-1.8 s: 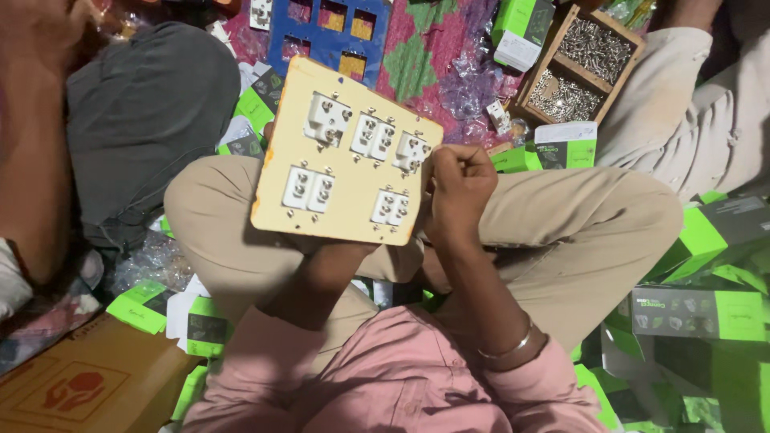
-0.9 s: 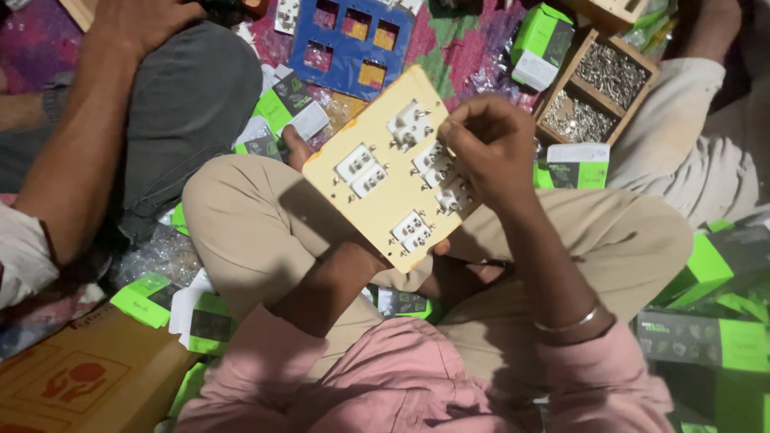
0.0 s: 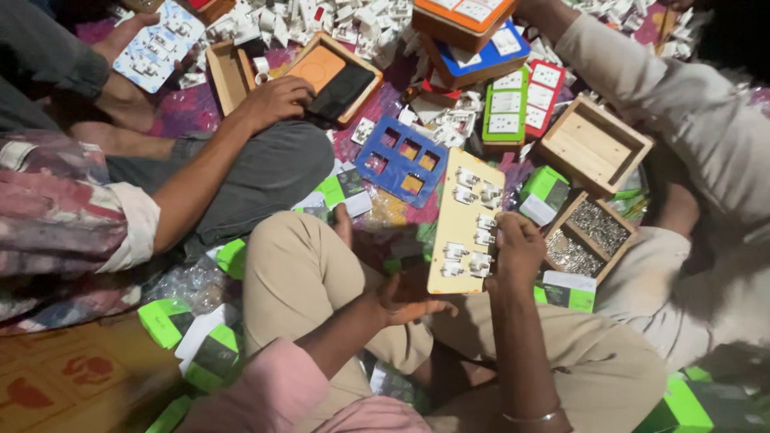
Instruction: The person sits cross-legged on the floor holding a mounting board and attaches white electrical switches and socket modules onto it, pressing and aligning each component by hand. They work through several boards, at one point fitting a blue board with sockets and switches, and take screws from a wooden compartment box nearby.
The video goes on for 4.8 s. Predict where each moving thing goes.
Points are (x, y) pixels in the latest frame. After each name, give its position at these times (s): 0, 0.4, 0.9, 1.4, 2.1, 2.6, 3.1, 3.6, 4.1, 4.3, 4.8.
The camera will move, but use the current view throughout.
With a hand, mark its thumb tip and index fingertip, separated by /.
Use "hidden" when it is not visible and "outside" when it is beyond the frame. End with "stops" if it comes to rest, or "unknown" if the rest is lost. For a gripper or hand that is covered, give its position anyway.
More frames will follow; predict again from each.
cream switchboard panel with white switches and sockets: (466, 223) (435, 230) (415, 205) (422, 214) (426, 216) stops
left hand: (410, 280)/(454, 272) (454, 290)/(454, 285) (438, 275)/(436, 265) (441, 286)/(442, 270) (442, 287)/(444, 274) stops
right hand: (501, 214)/(500, 220) (484, 224)/(482, 224) (503, 262)/(510, 262) (467, 278)/(473, 263) (464, 276)/(473, 260) stops

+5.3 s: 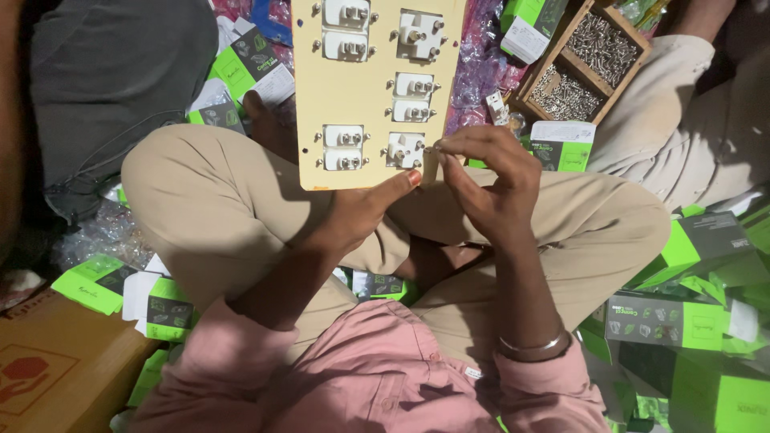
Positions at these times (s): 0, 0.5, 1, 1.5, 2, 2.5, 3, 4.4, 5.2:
right hand: (443, 157)/(447, 143) (431, 167)/(440, 159) (428, 168)/(438, 161) (435, 162)/(435, 147) (434, 162)/(435, 147) (428, 162)/(438, 146) (435, 162)/(442, 149) stops

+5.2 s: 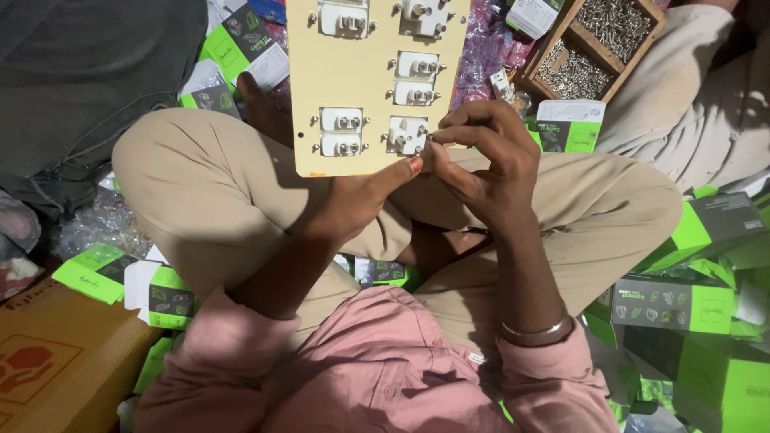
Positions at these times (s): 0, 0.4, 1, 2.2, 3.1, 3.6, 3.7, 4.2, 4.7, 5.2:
cream switchboard panel with white switches and sockets: (374, 61) (374, 63) (376, 63) (374, 64) (373, 63) (369, 64) (363, 65) (355, 64) (356, 64) (364, 55)
right hand: (434, 144)/(442, 132) (435, 148)/(437, 130) (442, 145)/(449, 135) (427, 151)/(439, 145) (430, 147)/(436, 129) (456, 139)/(461, 128) (509, 115)/(512, 108) (571, 60)/(578, 51) (553, 60)/(562, 51) (554, 58)/(570, 42)

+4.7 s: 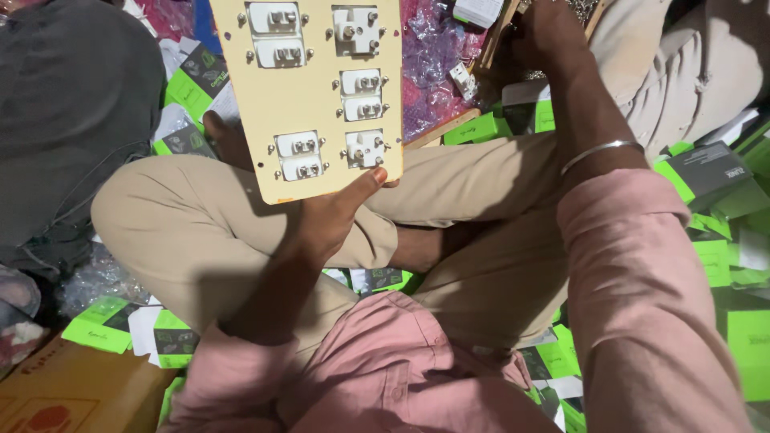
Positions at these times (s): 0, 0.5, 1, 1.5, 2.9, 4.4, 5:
cream switchboard panel with white switches and sockets: (313, 84) (319, 74) (319, 73) (320, 75) (332, 79) (313, 74) (312, 73)
left hand: (377, 176)/(376, 155) (380, 167)/(380, 147) (378, 166)/(373, 143) (378, 168)/(375, 148) (378, 158)/(373, 135) (375, 165)/(367, 140) (374, 165)/(366, 138)
right hand: (514, 39)/(522, 29) (512, 38)/(526, 19) (411, 145)/(408, 131) (396, 147)/(391, 132) (395, 146)/(392, 129) (394, 147)/(395, 134) (395, 148)/(388, 128)

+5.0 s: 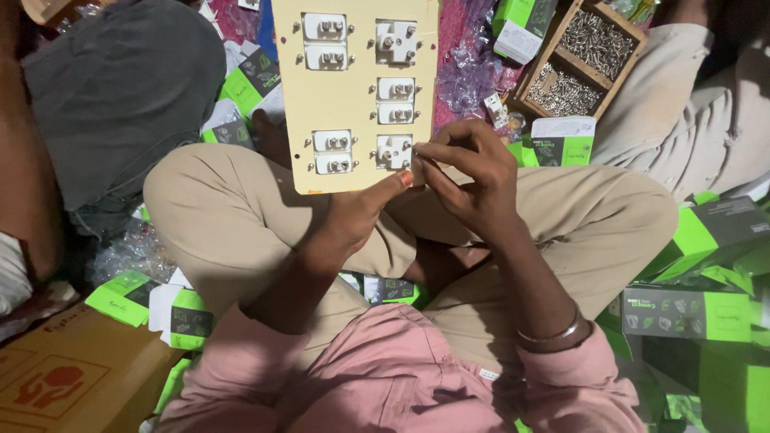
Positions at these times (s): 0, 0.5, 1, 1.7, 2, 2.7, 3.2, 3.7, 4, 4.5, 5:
cream switchboard panel with white switches and sockets: (356, 87) (360, 87) (360, 88) (364, 90) (364, 91) (369, 93) (363, 93) (355, 94) (358, 93) (359, 99) (348, 105)
left hand: (402, 178)/(398, 151) (404, 180)/(402, 159) (404, 183)/(404, 160) (407, 185)/(408, 168) (408, 185)/(408, 166) (408, 186)/(410, 169) (405, 184)/(405, 167) (402, 186)/(400, 162) (403, 185)/(401, 164) (401, 185)/(396, 156) (394, 178)/(388, 150)
right hand: (426, 162)/(422, 143) (424, 162)/(422, 146) (428, 164)/(422, 144) (428, 168)/(427, 144) (425, 166)/(432, 147) (429, 168)/(430, 137) (422, 165)/(434, 125) (439, 161)/(439, 132) (436, 167)/(431, 151) (418, 175)/(423, 161) (416, 173)/(421, 151)

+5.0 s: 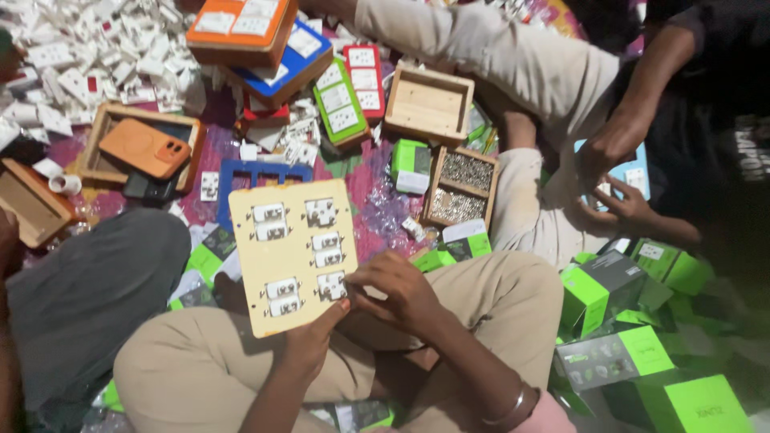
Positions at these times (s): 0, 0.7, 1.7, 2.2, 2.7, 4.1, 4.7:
cream switchboard panel with white switches and sockets: (294, 256) (295, 257) (295, 250) (297, 235) (303, 240) (329, 253) (355, 270)
left hand: (342, 305)/(334, 284) (339, 301)/(338, 286) (339, 296)/(331, 274) (349, 299)/(343, 278) (352, 305)/(350, 288) (351, 308)/(353, 300) (352, 307)/(345, 289)
right hand: (354, 297)/(352, 279) (355, 294)/(353, 280) (357, 304)/(356, 275) (359, 284)/(353, 270) (357, 286)/(354, 273) (364, 292)/(361, 279) (384, 278)/(383, 279)

